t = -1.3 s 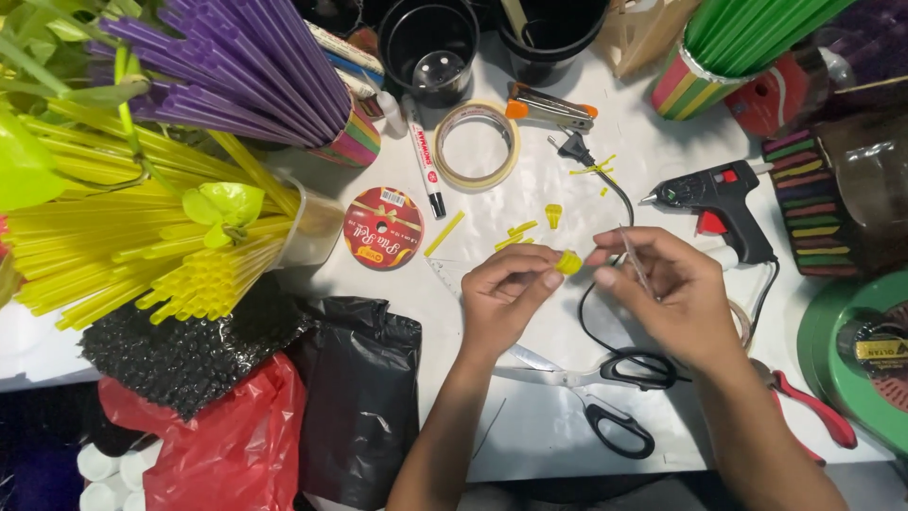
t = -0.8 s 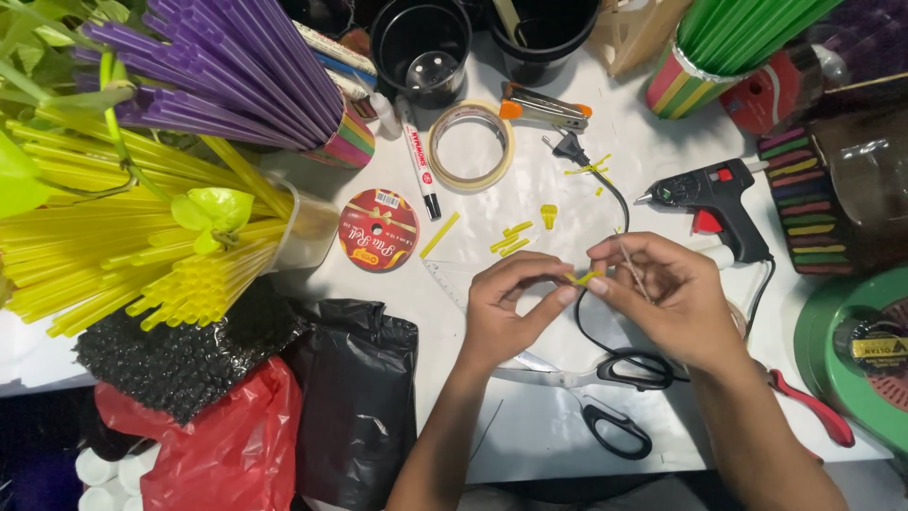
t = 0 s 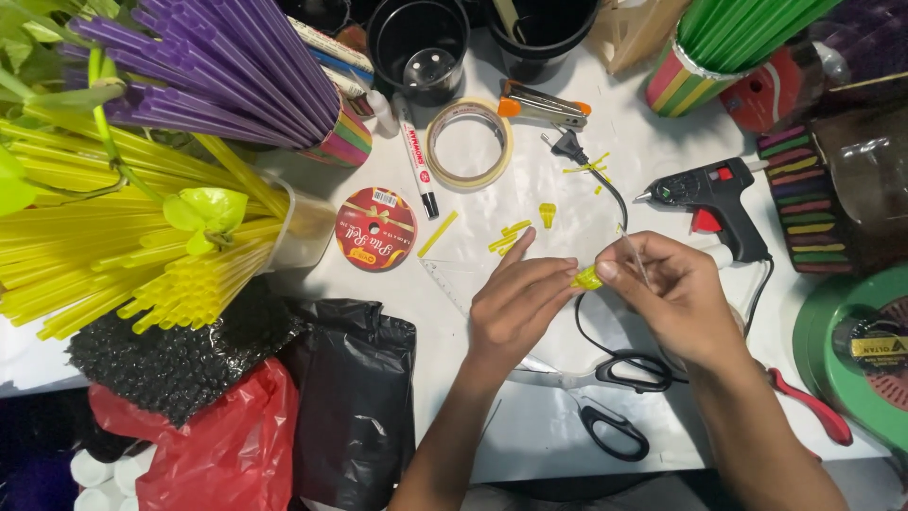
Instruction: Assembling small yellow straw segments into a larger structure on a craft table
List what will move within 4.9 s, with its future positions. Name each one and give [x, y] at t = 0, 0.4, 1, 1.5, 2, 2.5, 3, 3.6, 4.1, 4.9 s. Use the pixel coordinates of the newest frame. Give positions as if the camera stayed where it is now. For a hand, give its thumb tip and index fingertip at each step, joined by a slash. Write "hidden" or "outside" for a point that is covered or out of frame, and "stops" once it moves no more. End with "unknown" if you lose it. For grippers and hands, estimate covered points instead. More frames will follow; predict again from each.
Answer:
flattened yellow straw piece: [587, 278] [587, 276] [589, 269] [586, 267] [569, 233] [561, 218] [579, 206] [563, 217] stops
small clear plastic ruler: [634, 258] [635, 259] [638, 252] [632, 253] [606, 215] [578, 190] [634, 202] [583, 211] [610, 220] [597, 283]
short yellow straw segment: [508, 247] [508, 247] [508, 247] [508, 247] [508, 247] [508, 247] [508, 247] [517, 243] [526, 239] [560, 288]
left hand: [582, 285]/[579, 275] [580, 287]/[579, 279] [583, 285]/[577, 263] [579, 280]/[570, 259] [507, 248]/[503, 216] [497, 248]/[497, 217] [519, 255]/[516, 223] [514, 247]/[515, 226] [521, 243]/[513, 219] [557, 283]/[557, 252]
right hand: [601, 267]/[598, 261] [601, 264]/[595, 257] [603, 260]/[602, 252] [597, 260]/[598, 247] [581, 230]/[584, 221] [574, 206]/[573, 201] [618, 224]/[623, 196] [578, 230]/[577, 202] [587, 238]/[592, 212] [581, 290]/[575, 274]

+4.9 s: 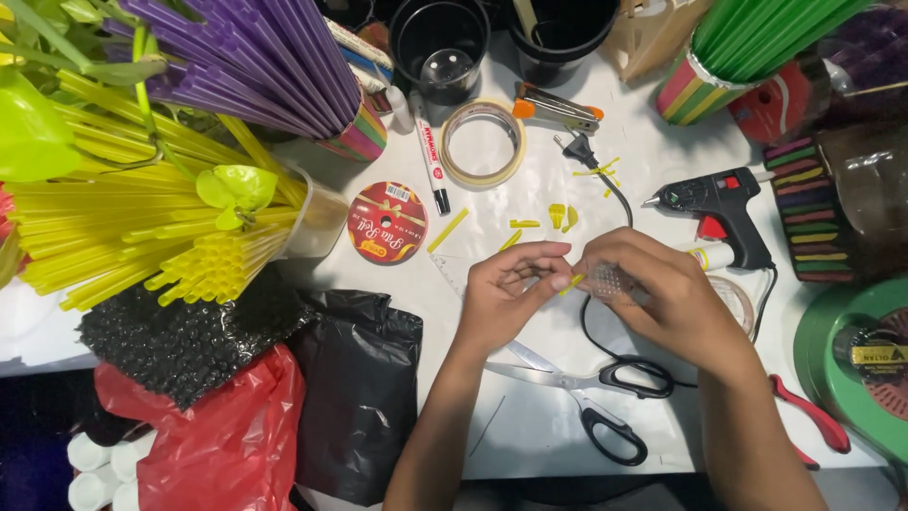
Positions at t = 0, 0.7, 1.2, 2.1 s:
small clear plastic ruler: [607, 280] [609, 273] [616, 302] [594, 258]
short yellow straw segment: [572, 282] [581, 263] [577, 279] [584, 276]
left hand: [567, 280]/[568, 250] [563, 269]/[573, 261] [580, 285]/[565, 274] [577, 284]/[578, 283]
right hand: [592, 286]/[586, 270] [595, 271]/[591, 263] [590, 287]/[593, 268] [596, 287]/[597, 219]

